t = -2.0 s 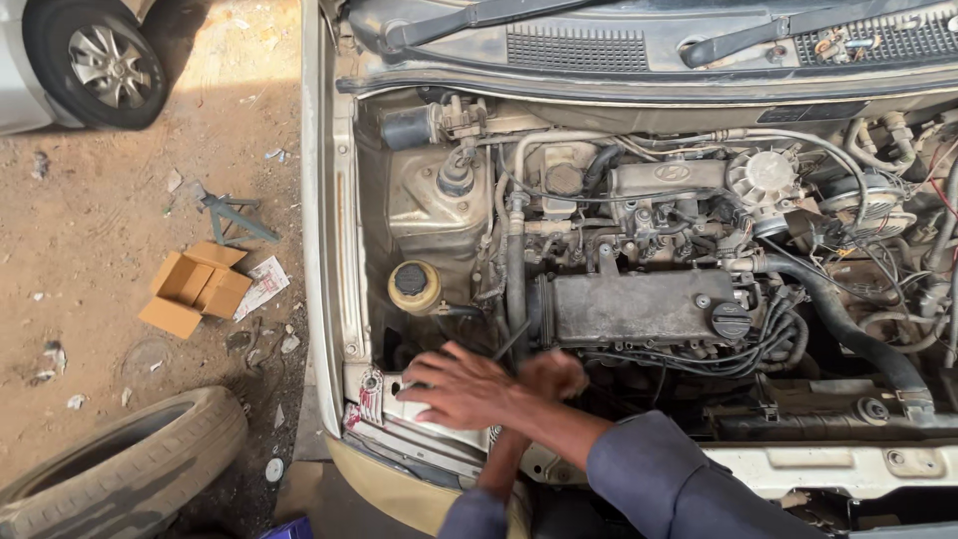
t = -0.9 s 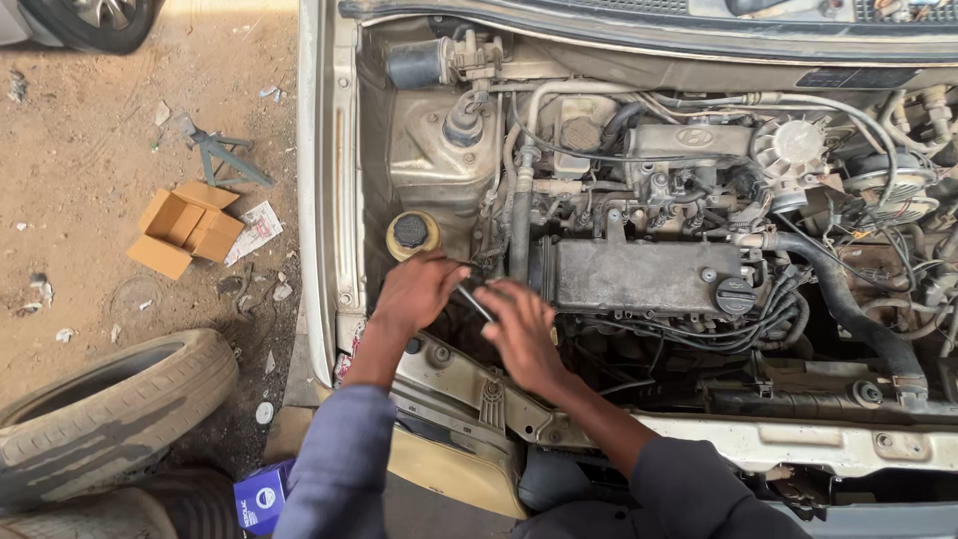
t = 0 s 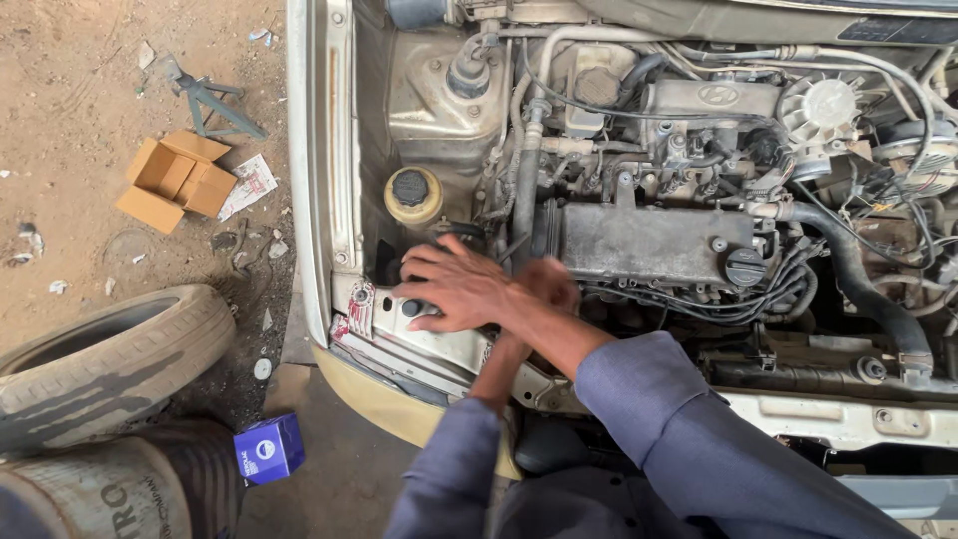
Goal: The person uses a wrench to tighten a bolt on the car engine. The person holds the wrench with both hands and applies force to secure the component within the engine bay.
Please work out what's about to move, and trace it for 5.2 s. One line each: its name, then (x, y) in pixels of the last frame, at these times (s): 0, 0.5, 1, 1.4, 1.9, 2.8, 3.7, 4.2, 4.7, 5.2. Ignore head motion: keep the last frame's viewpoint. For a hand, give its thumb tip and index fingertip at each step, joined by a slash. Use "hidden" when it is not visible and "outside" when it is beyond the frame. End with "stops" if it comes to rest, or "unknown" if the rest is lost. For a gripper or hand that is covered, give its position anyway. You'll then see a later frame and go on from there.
metal T-handle socket wrench: (504, 258) (491, 271) (477, 285) (465, 296) (480, 300) (507, 307) (494, 291) (486, 282) (510, 282) hidden
left hand: (557, 284)/(568, 275) (555, 285)/(566, 284) (508, 241)/(490, 244) (446, 260)/(425, 283) (542, 307)/(541, 292) (535, 338)/(520, 293) (525, 290)/(545, 296) (459, 265)/(457, 279) (530, 268)/(542, 262) (566, 346)/(570, 327)
right hand: (416, 335)/(396, 296) (432, 340)/(425, 300) (454, 353)/(426, 334) (494, 303)/(486, 271) (446, 259)/(429, 244) (391, 378)/(359, 343) (416, 366)/(387, 343) (510, 258)/(506, 259) (437, 299)/(445, 300) (417, 352)/(391, 310)

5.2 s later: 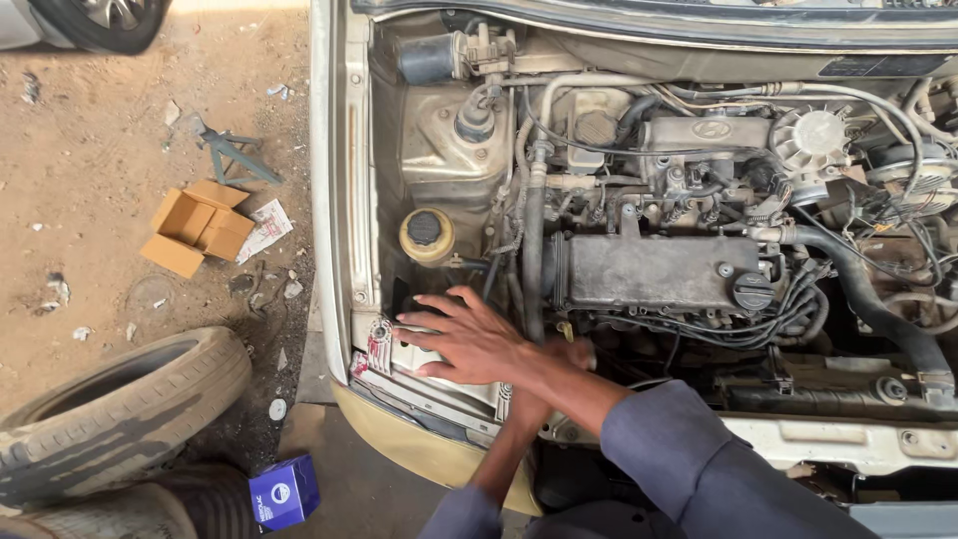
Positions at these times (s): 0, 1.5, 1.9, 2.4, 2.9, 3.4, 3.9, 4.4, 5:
metal T-handle socket wrench: hidden hidden (495, 321) (489, 306) (479, 307) (472, 303) (506, 340) (507, 316) hidden
left hand: (567, 362)/(570, 343) (529, 335)/(527, 344) (505, 296)/(499, 274) (516, 299)/(525, 279) (526, 432)/(540, 429) (466, 295)/(469, 291) (529, 362)/(531, 359) (540, 326)/(541, 310) (566, 339)/(584, 321)
right hand: (422, 373)/(395, 331) (444, 314)/(416, 302) (433, 398)/(396, 386) (437, 392)/(398, 371) (428, 394)/(405, 369) (464, 359)/(438, 351) (469, 279)/(456, 276) (436, 394)/(401, 368) (442, 402)/(408, 365)

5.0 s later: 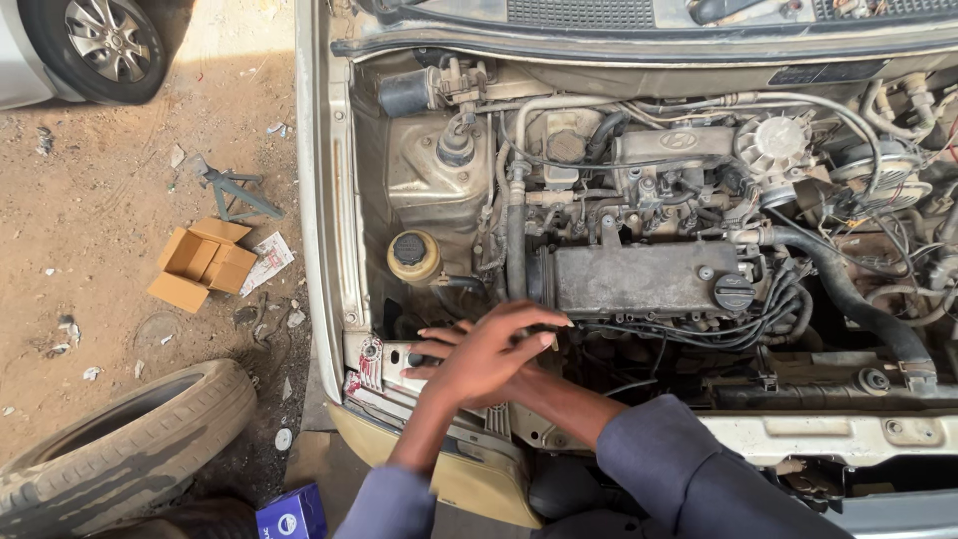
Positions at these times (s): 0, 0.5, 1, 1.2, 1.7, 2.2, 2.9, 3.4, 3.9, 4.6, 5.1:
metal T-handle socket wrench: hidden hidden (476, 330) (493, 336) (505, 319) (525, 316) (509, 305) (482, 326) hidden hidden hidden
left hand: (554, 342)/(570, 324) (523, 321)/(511, 322) (461, 311)/(444, 322) (470, 348)/(462, 357) (518, 303)/(537, 293) (533, 397)/(546, 399) (526, 310)/(528, 305) (463, 327)/(446, 341) (565, 360)/(557, 343) (538, 345)/(556, 338) (559, 364)/(571, 362)
right hand: (442, 411)/(408, 376) (453, 408)/(433, 406) (501, 341)/(487, 324) (515, 296)/(496, 297) (439, 350)/(444, 347) (445, 350)/(439, 327) (443, 384)/(439, 365) (505, 303)/(502, 268) (422, 346)/(406, 320) (415, 404)/(388, 382) (428, 404)/(404, 391)

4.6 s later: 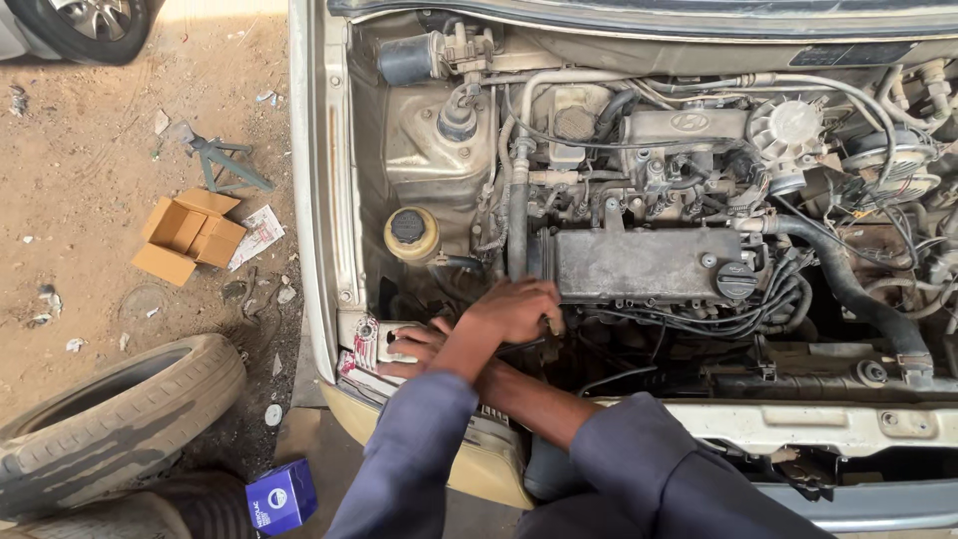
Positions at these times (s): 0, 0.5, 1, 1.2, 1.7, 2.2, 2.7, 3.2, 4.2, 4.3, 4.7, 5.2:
metal T-handle socket wrench: hidden hidden (472, 298) (470, 311) (500, 311) (527, 312) (505, 304) (483, 296) (503, 312) (500, 313) (526, 301) hidden
left hand: (536, 334)/(554, 326) (557, 353)/(569, 351) (469, 267)/(468, 266) (455, 288)/(449, 290) (554, 328)/(567, 346) (536, 407)/(543, 400) (572, 335)/(581, 312) (484, 268)/(473, 279) (532, 281)/(554, 281) (515, 278)/(540, 270) (576, 407)/(578, 410) (588, 317)/(593, 306)
right hand: (410, 392)/(382, 370) (423, 393)/(399, 379) (489, 353)/(462, 329) (492, 320)/(482, 287) (453, 280)/(450, 257) (436, 335)/(422, 322) (424, 373)/(402, 350) (484, 379)/(461, 349) (436, 366)/(411, 350) (429, 382)/(404, 359) (440, 357)/(418, 327) (441, 381)/(413, 348)

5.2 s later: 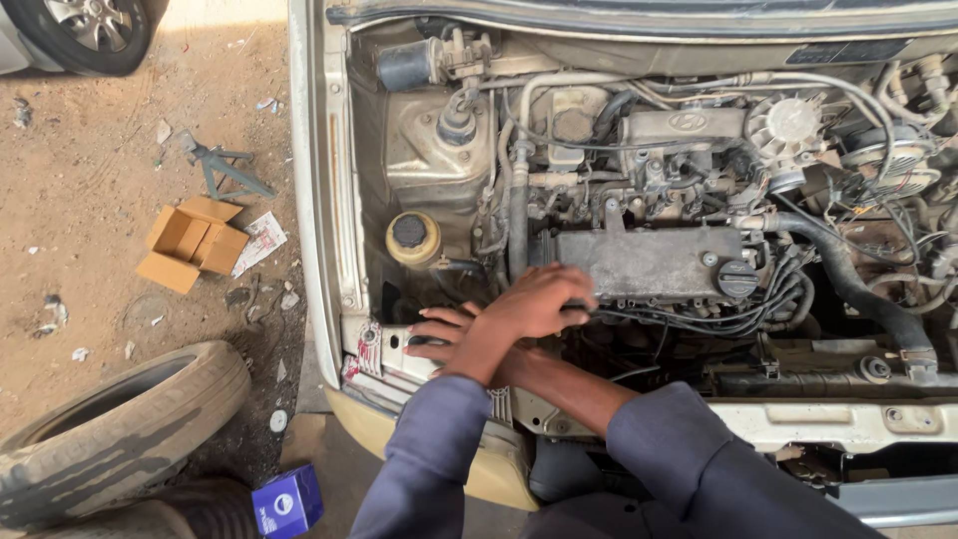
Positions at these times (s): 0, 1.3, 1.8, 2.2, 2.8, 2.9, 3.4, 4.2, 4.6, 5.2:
metal T-handle socket wrench: hidden hidden hidden hidden (484, 306) (491, 324) (504, 342) (519, 314) (500, 314) (469, 315)
left hand: (583, 321)/(588, 310) (551, 406)/(548, 380) (610, 349)/(629, 334) (565, 336)/(566, 338) (486, 289)/(468, 293) (475, 303)/(458, 309) (490, 400)/(499, 372) (535, 464)/(547, 455) (534, 313)/(544, 313) (457, 290)/(447, 289)
right hand: (438, 388)/(410, 355) (433, 359)/(410, 337) (425, 364)/(408, 341) (430, 381)/(398, 364) (512, 371)/(490, 331) (514, 350)/(505, 303) (490, 279)/(489, 267) (437, 356)/(433, 330) (440, 369)/(415, 328) (494, 333)/(491, 284)

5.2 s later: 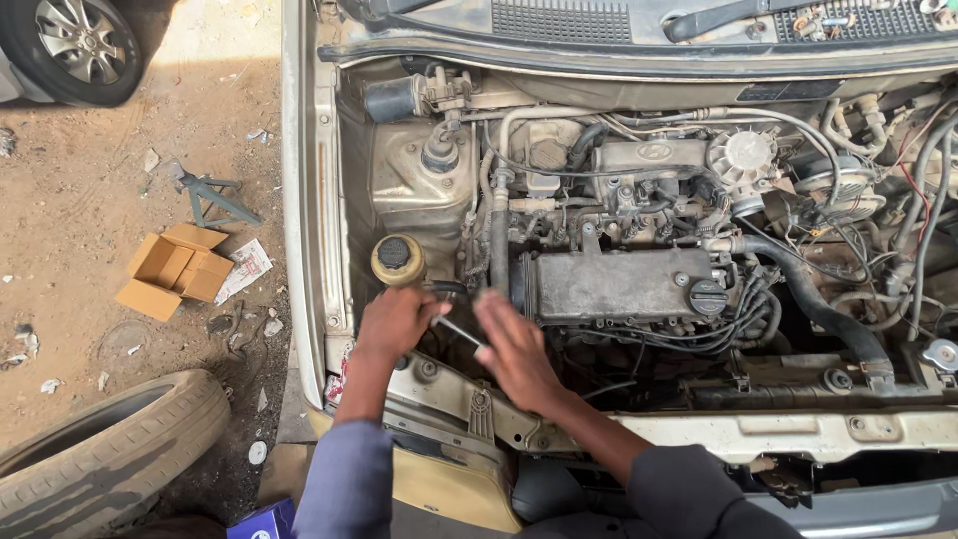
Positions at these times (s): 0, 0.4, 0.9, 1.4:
metal T-handle socket wrench: (460, 331) (492, 348) (504, 326) (513, 329)
left hand: (448, 307)/(438, 306) (512, 372)/(512, 374) (528, 359)/(523, 351) (531, 349)/(545, 334)
right hand: (484, 348)/(480, 301) (466, 296)/(459, 283) (413, 354)/(409, 344) (409, 385)/(388, 364)

